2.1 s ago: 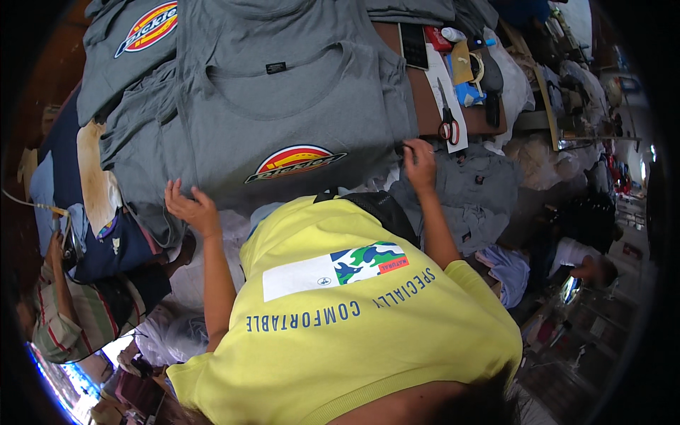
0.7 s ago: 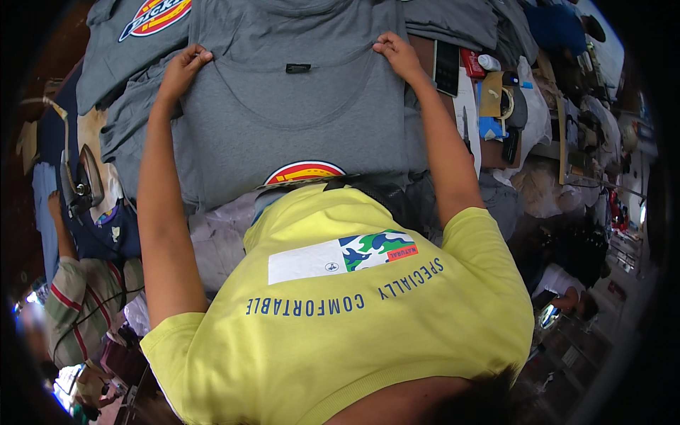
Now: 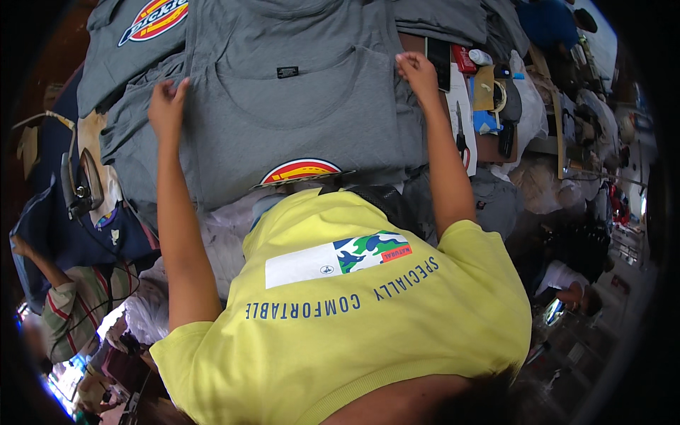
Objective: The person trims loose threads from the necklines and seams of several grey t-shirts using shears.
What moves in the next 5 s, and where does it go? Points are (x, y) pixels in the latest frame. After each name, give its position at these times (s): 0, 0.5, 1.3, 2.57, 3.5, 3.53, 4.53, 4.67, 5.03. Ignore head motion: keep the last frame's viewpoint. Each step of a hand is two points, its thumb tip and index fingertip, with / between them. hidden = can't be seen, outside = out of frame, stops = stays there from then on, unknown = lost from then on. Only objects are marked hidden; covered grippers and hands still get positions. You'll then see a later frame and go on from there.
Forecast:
grey Dickies sleeveless shirt: (292, 133) (292, 131) (289, 125) (306, 151) (338, 143) (336, 142) (330, 152) (330, 151) (318, 147)
red and black scissors: (461, 136) (461, 136) (461, 136) (461, 136) (461, 136) (461, 136) (443, 121) (407, 144) (349, 140)
left hand: (190, 82)/(174, 84) (190, 96)/(192, 103) (158, 71)/(197, 71) (283, 161)/(298, 154) (317, 151)/(314, 144) (316, 150)/(312, 143) (324, 148)/(320, 134) (327, 151)/(322, 138) (334, 159)/(332, 154)
right hand: (390, 58)/(397, 54) (391, 62)/(382, 68) (403, 29)/(362, 44) (340, 147)/(345, 134) (403, 119)/(402, 121) (411, 118)/(411, 119) (432, 142)/(435, 110) (386, 154)/(400, 112) (345, 159)/(355, 123)

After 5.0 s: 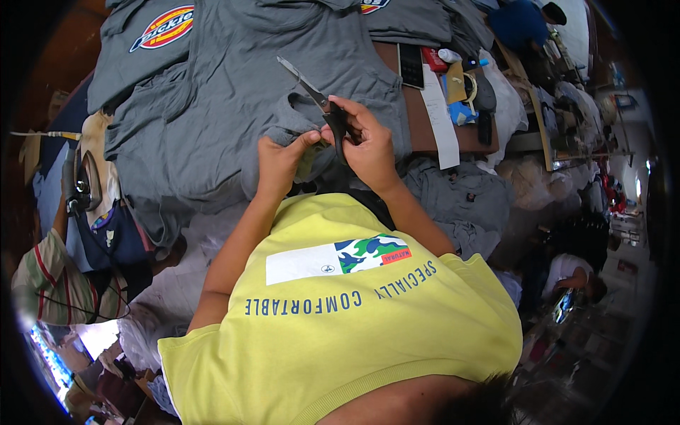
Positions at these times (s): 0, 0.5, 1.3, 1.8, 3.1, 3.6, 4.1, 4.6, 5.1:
grey Dickies sleeveless shirt: (303, 125) (301, 127) (304, 129) (301, 129) (273, 115) (269, 73) (63, 43) (289, 117) (298, 126)
red and black scissors: (327, 106) (341, 106) (342, 142) (344, 137) (438, 122) stops
left hand: (318, 134)/(316, 132) (314, 140)/(313, 137) (310, 134)/(310, 130) (309, 132)/(307, 128) (128, 208)/(135, 200) unknown
right hand: (327, 133)/(333, 98) (330, 129)/(345, 99) (341, 175)/(352, 137) (354, 162)/(358, 133) (397, 105)/(392, 100) outside (520, 10)/outside (385, 168)/(387, 160) (391, 172)/(392, 169)

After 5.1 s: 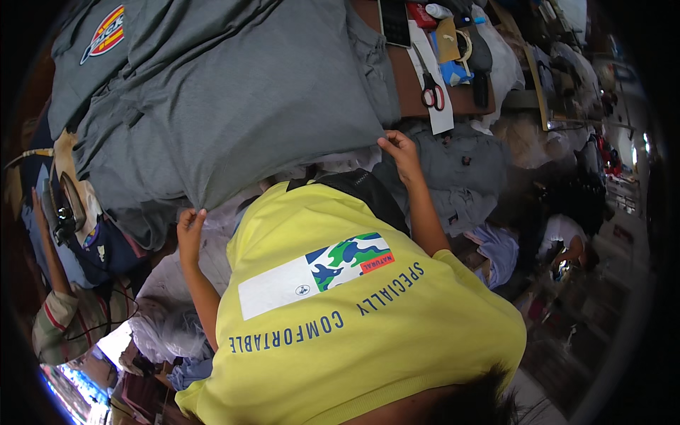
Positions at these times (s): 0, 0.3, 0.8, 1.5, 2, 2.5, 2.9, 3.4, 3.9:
grey Dickies sleeveless shirt: (271, 101) (273, 103) (261, 111) (254, 105) (279, 239) (295, 272) (259, 126) (279, 107) (259, 111)
left hand: (203, 212)/(200, 216) (205, 214)/(201, 219) (212, 221)/(207, 223) (199, 224)/(188, 214) outside outside (81, 116)/(104, 94) (199, 208)/(189, 195) (161, 193)/(160, 181)
right hand: (379, 140)/(380, 136) (379, 141)/(379, 135) (383, 141)/(385, 137) (401, 145)/(404, 130) (571, 253)/(567, 244) (558, 259)/(552, 261) (438, 17)/(407, 18) (374, 150)/(375, 144) (390, 129)/(390, 127)

